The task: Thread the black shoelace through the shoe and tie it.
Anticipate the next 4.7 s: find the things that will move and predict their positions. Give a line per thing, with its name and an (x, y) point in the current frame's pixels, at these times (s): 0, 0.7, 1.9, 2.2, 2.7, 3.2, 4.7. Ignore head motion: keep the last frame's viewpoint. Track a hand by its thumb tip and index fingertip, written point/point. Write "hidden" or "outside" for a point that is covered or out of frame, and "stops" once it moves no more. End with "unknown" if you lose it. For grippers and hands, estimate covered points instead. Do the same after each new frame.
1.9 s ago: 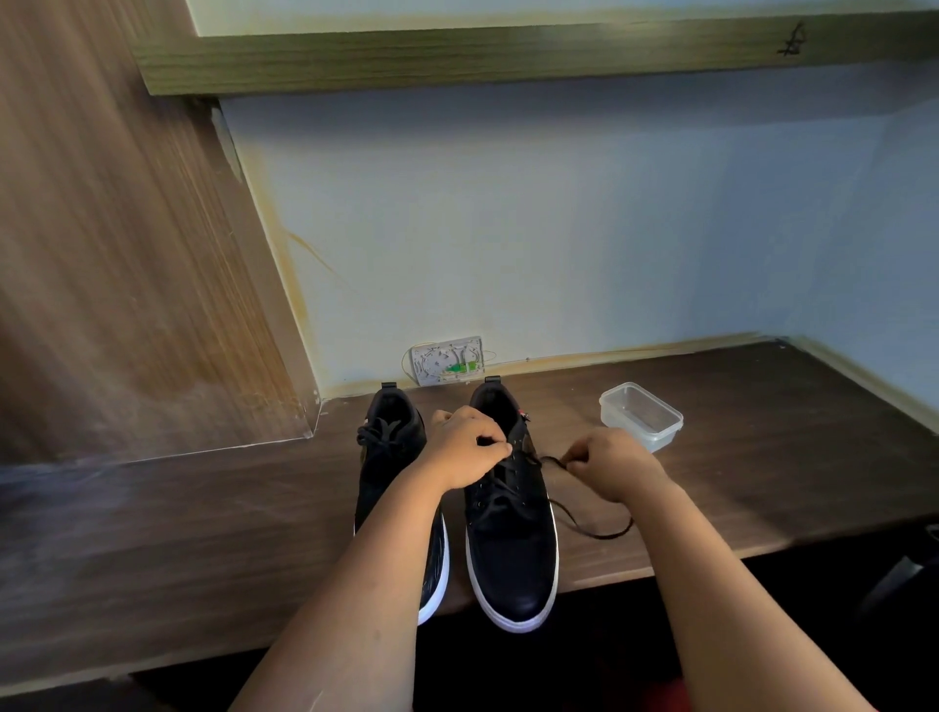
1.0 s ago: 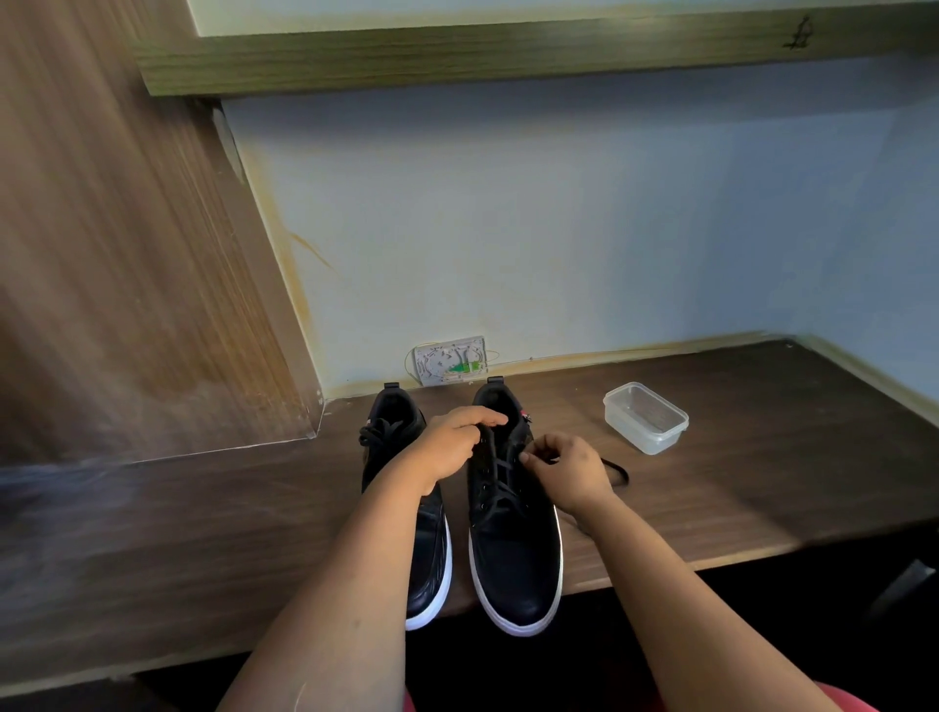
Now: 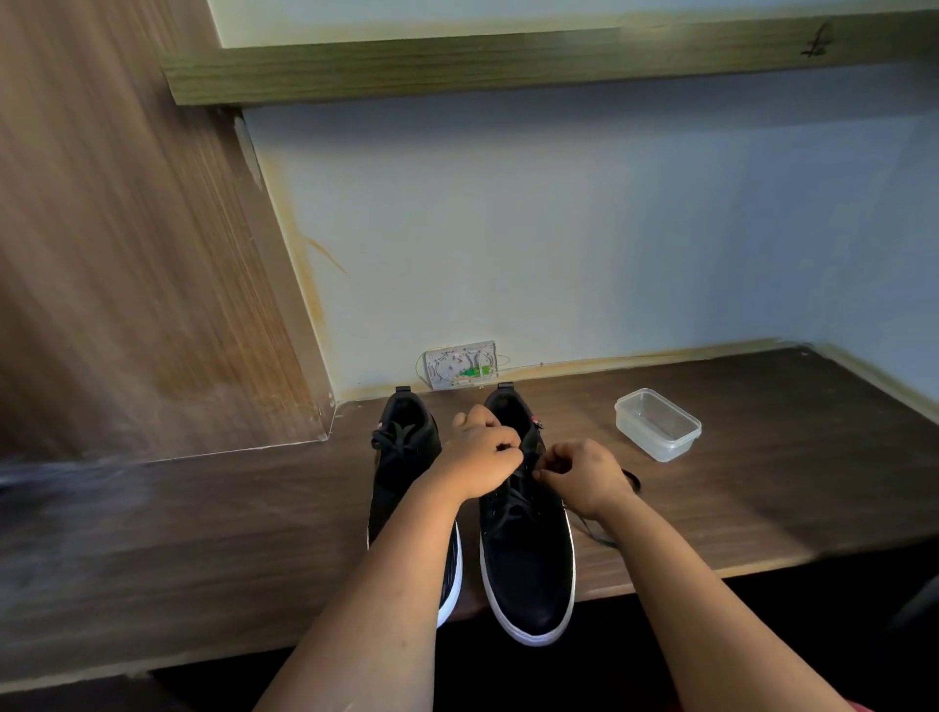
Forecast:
black shoelace: (528, 477) (526, 477) (521, 475) (521, 466) (528, 466) (515, 456) (524, 468)
left hand: (509, 446)/(516, 455) (504, 445)/(518, 464) (509, 443)/(520, 466) (508, 429)/(510, 456) (515, 463)/(524, 458) (358, 326)/(365, 308) (508, 446)/(524, 435)
right hand: (537, 471)/(539, 475) (538, 468)/(538, 474) (537, 470)/(535, 439) (532, 464)/(523, 443) (531, 467)/(531, 447) (577, 455)/(535, 443) (544, 455)/(522, 427)

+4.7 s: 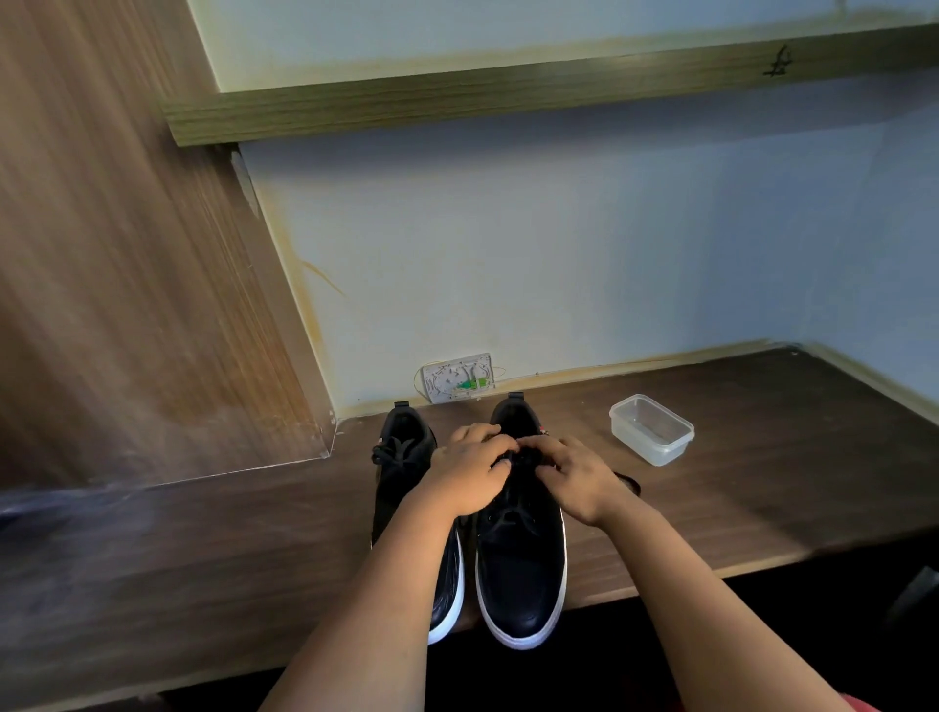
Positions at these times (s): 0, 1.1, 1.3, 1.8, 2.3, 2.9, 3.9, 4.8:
black shoelace: (521, 477) (534, 490) (536, 488) (527, 478) (522, 471) (520, 452) (523, 460) (534, 471)
left hand: (505, 457)/(520, 445) (531, 485)/(530, 483) (534, 495)/(534, 498) (513, 467)/(520, 450) (472, 451)/(478, 463) (537, 443)/(542, 416) (522, 436)/(526, 459) (527, 453)/(527, 457)
right hand: (540, 464)/(518, 437) (545, 450)/(538, 457) (543, 450)/(535, 459) (550, 454)/(530, 428) (564, 431)/(558, 436) (515, 427)/(510, 423) (522, 449)/(535, 439) (539, 466)/(549, 448)

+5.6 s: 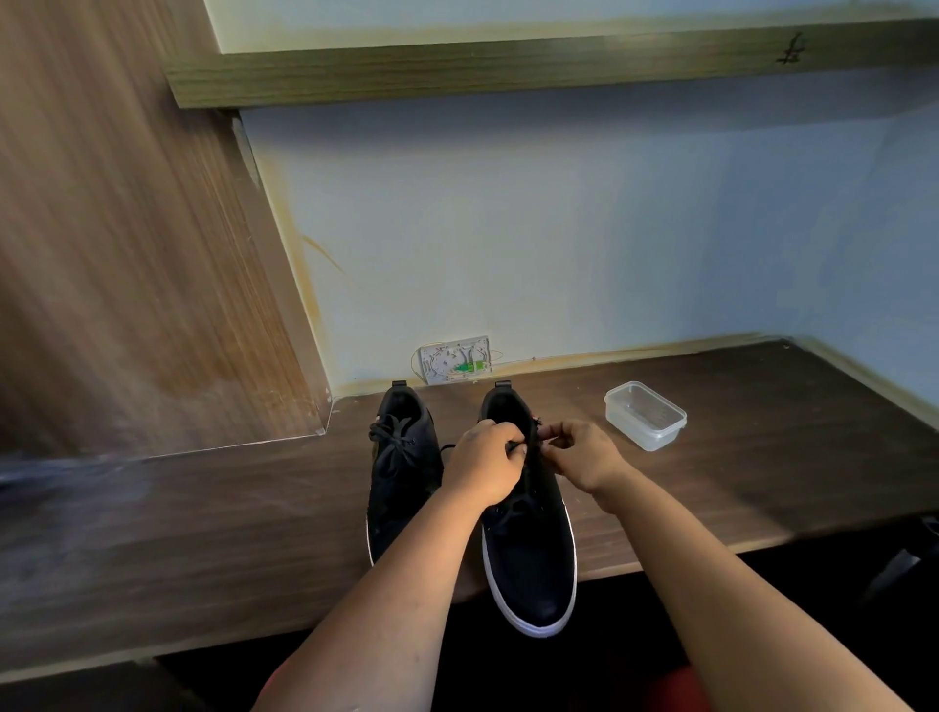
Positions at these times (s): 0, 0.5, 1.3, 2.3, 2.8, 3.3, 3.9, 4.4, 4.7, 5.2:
black shoelace: (530, 455) (520, 466) (518, 465) (530, 404) (531, 419) (523, 434) (505, 454) stops
left hand: (522, 438)/(523, 434) (500, 425)/(510, 422) (504, 443)/(488, 447) (459, 349)/(465, 362) (502, 385)/(506, 405) (510, 407)/(505, 433) (488, 447)/(493, 453) (489, 447)/(492, 453) (489, 447)/(493, 454) (483, 443)/(487, 448)
right hand: (547, 447)/(540, 440) (543, 455)/(542, 448) (539, 461)/(539, 452) (559, 394)/(550, 408) (550, 407)/(545, 413) (529, 422)/(518, 419) (512, 441)/(506, 441) (506, 440)/(498, 443) (499, 447)/(503, 445) (503, 448)/(493, 444)

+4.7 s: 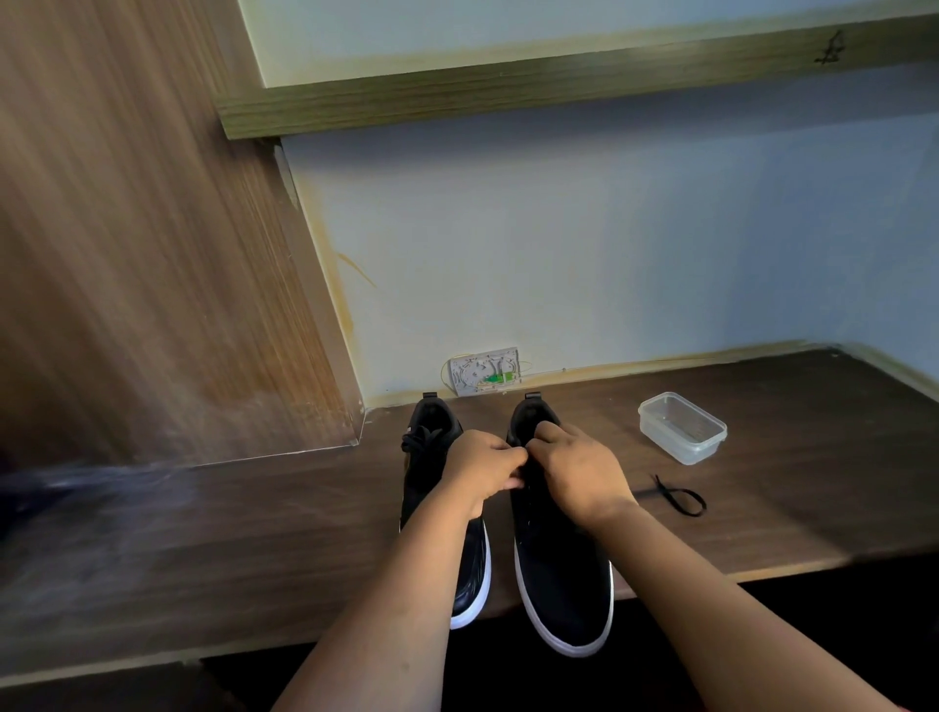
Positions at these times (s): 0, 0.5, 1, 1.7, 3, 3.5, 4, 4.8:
black shoelace: (531, 467) (529, 469) (516, 454) (544, 464) (557, 487) (532, 492) (550, 464) (543, 460)
left hand: (519, 459)/(523, 466) (513, 455)/(517, 459) (367, 387)/(386, 399) (463, 423)/(462, 443) (553, 514)/(547, 533) (529, 467)/(539, 474) (538, 450)/(542, 452) (537, 428)/(551, 437)
right hand: (530, 459)/(533, 457) (534, 460)/(524, 455) (545, 452)/(527, 442) (583, 445)/(581, 448) (538, 450)/(534, 466) (537, 490)/(528, 499) (550, 428)/(548, 439) (536, 446)/(544, 453)

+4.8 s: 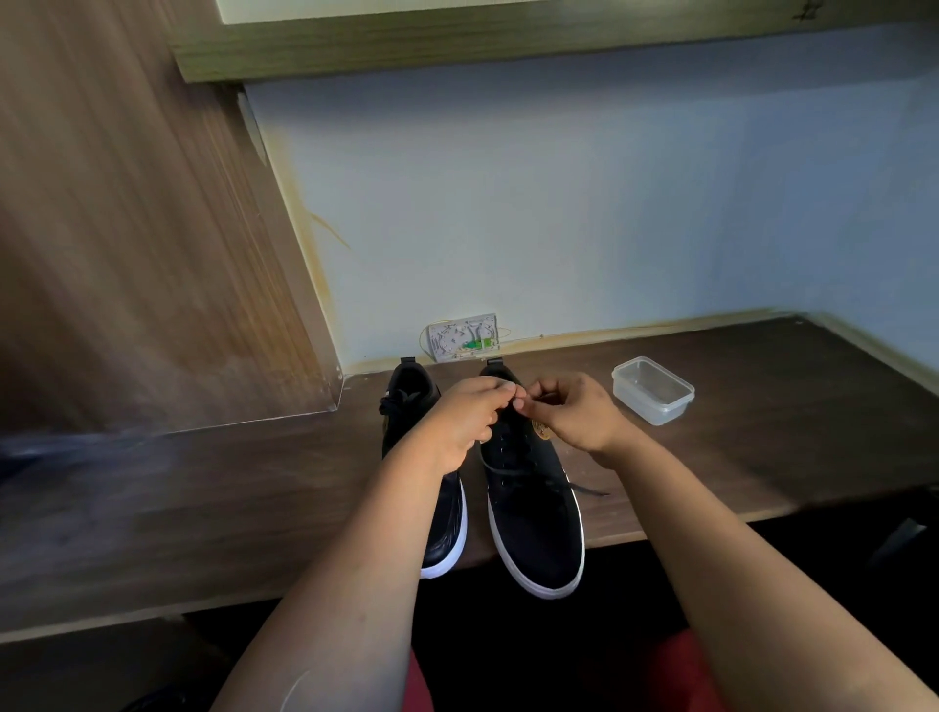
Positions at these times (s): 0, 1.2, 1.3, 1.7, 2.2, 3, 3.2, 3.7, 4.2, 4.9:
black shoelace: (518, 418) (516, 429) (513, 431) (514, 435) (519, 451) (522, 431) (526, 422) (525, 409) (520, 412) (511, 432)
left hand: (512, 388)/(526, 397) (443, 431)/(422, 450) (468, 427)/(450, 432) (488, 408)/(478, 422) (489, 437)/(490, 459) (494, 406)/(509, 402) (527, 419)/(525, 418) (514, 395)/(518, 388) (513, 404)/(522, 403) (439, 409)/(426, 408)
right hand: (511, 406)/(518, 412) (565, 424)/(574, 434) (541, 429)/(548, 413) (539, 422)/(542, 426) (526, 417)/(526, 429) (563, 400)/(554, 416) (530, 413)/(533, 433) (526, 397)/(525, 405) (517, 413)/(522, 414) (552, 461)/(585, 460)

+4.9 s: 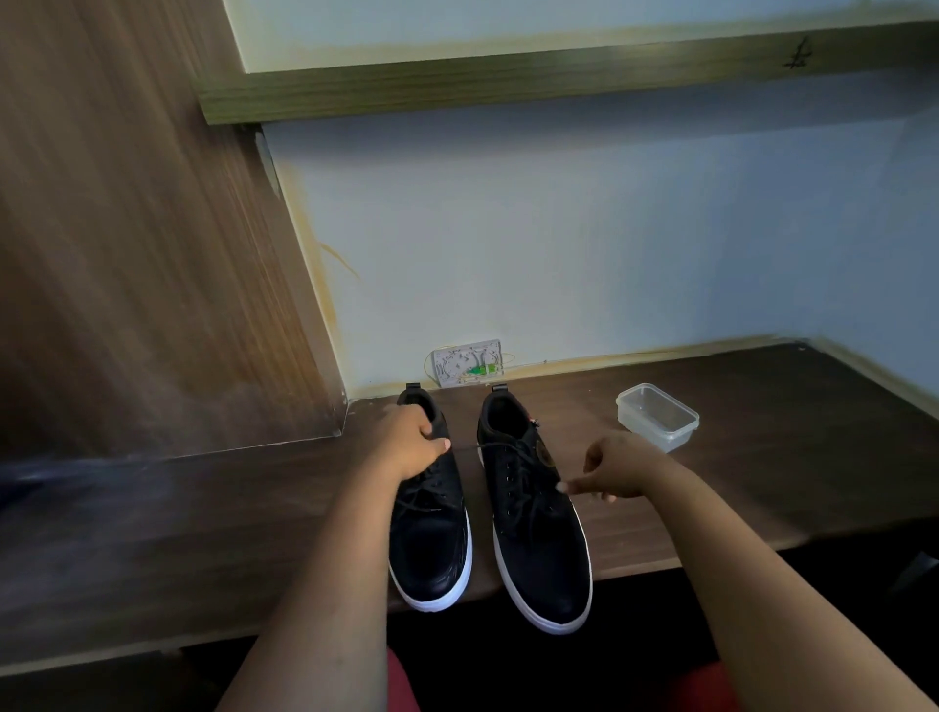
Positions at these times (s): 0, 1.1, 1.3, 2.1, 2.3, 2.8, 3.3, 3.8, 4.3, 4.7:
black shoelace: (516, 461) (532, 446) (530, 446) (521, 450) (520, 453) (518, 455) (517, 458) (517, 458) (511, 465) (522, 469)
left hand: (445, 437)/(431, 435) (511, 447)/(516, 442) (510, 446)/(516, 442) (511, 447)/(511, 440) (509, 452)/(508, 448) (508, 452)/(509, 450) (507, 456)/(510, 454) stops
right hand: (558, 490)/(591, 489) (614, 386)/(604, 392) (616, 391)/(616, 390) (523, 440)/(536, 424) (517, 446)/(529, 434) (508, 438)/(510, 446) (519, 449)/(516, 440) (520, 447)/(526, 439) (508, 469)/(519, 466) (535, 475)/(548, 479)

